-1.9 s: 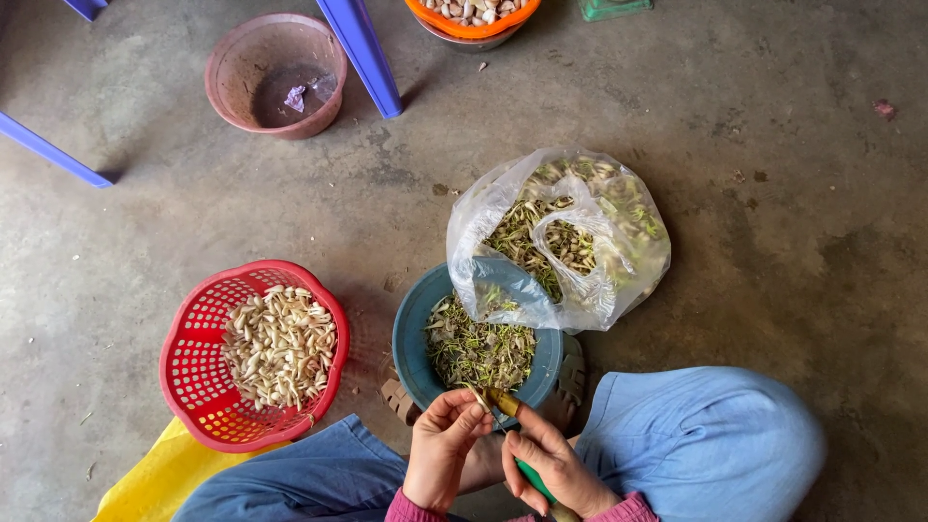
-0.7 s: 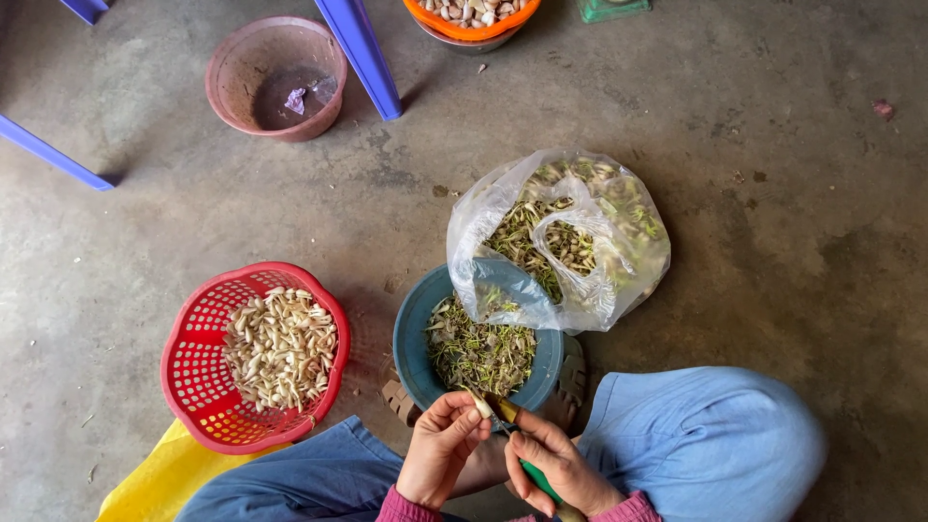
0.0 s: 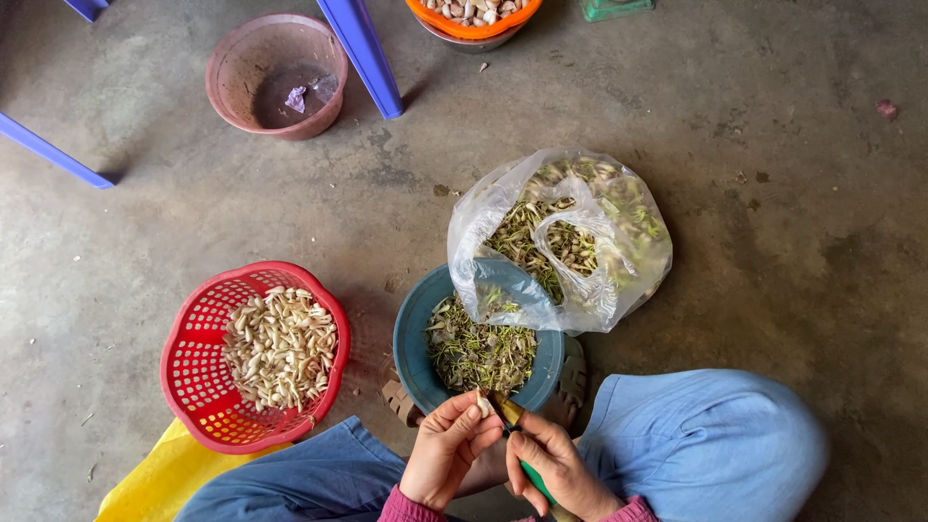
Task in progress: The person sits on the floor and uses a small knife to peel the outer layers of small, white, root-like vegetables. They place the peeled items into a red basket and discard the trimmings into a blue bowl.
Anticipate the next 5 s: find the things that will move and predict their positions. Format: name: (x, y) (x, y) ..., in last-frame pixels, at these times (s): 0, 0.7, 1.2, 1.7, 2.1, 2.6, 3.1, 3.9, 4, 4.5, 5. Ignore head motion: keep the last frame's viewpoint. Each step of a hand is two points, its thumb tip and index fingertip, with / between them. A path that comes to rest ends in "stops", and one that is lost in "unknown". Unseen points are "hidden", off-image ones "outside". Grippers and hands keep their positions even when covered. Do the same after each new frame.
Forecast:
small knife with green handle: (523, 463) (539, 441) (510, 455) (581, 456) (612, 447) (577, 448) (543, 455) (536, 456) (529, 463) stops
left hand: (472, 410)/(483, 396) (467, 406)/(477, 384) (467, 417)/(467, 406) (481, 373)/(503, 362) (441, 362)/(446, 358) (454, 351)/(457, 348) (487, 359)/(487, 373) (472, 398)/(476, 384) (476, 401)/(479, 387) (475, 406)/(479, 397) (477, 412)/(480, 402)
right hand: (515, 438)/(490, 413) (536, 411)/(522, 378) (497, 441)/(482, 404) (567, 422)/(541, 383) (601, 416)/(590, 410) (568, 416)/(546, 383) (533, 422)/(514, 383) (527, 426)/(510, 382) (519, 434)/(497, 391) (522, 436)/(499, 398) (521, 437)/(496, 401)

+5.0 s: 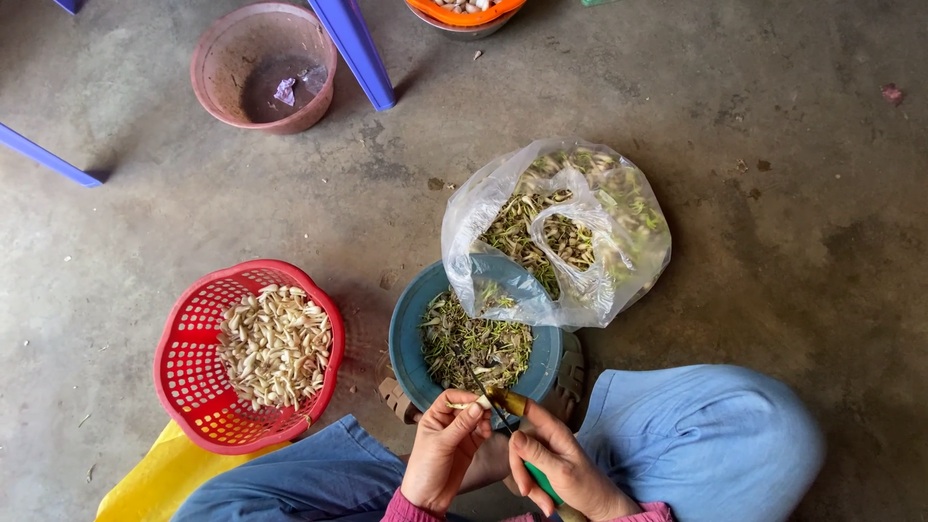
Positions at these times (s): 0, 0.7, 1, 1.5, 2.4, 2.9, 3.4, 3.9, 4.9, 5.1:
small knife with green handle: (526, 460) (516, 443) (516, 443) (518, 437) (515, 443) (516, 441) (523, 461) stops
right hand: (517, 435)/(492, 398) (503, 446)/(490, 400) (502, 449)/(489, 398) (507, 440)/(495, 403) (508, 451)/(491, 407) (506, 445)/(493, 407) (513, 437)/(489, 400) stops

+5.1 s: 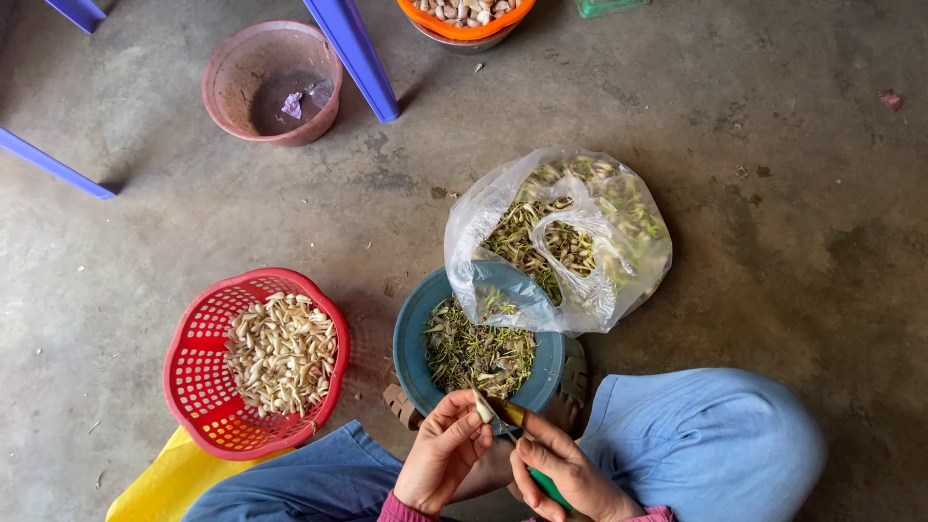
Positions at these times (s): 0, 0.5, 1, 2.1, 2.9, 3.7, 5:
small knife with green handle: (529, 467) (524, 462) (541, 448) (535, 441) (527, 456) stops
small white bulb: (483, 409) (482, 408) (464, 401) hidden hidden hidden hidden
left hand: (472, 418)/(479, 397) (473, 414)/(479, 399) (457, 408)/(466, 394) (480, 374)/(480, 365) (480, 399)/(479, 388) (481, 408)/(482, 399) (491, 413)/(492, 401)
right hand: (522, 444)/(490, 409) (518, 445)/(491, 410) (533, 419)/(518, 391) (528, 412)/(513, 390) (520, 430)/(498, 391) (525, 434)/(497, 399) (519, 428)/(496, 397)

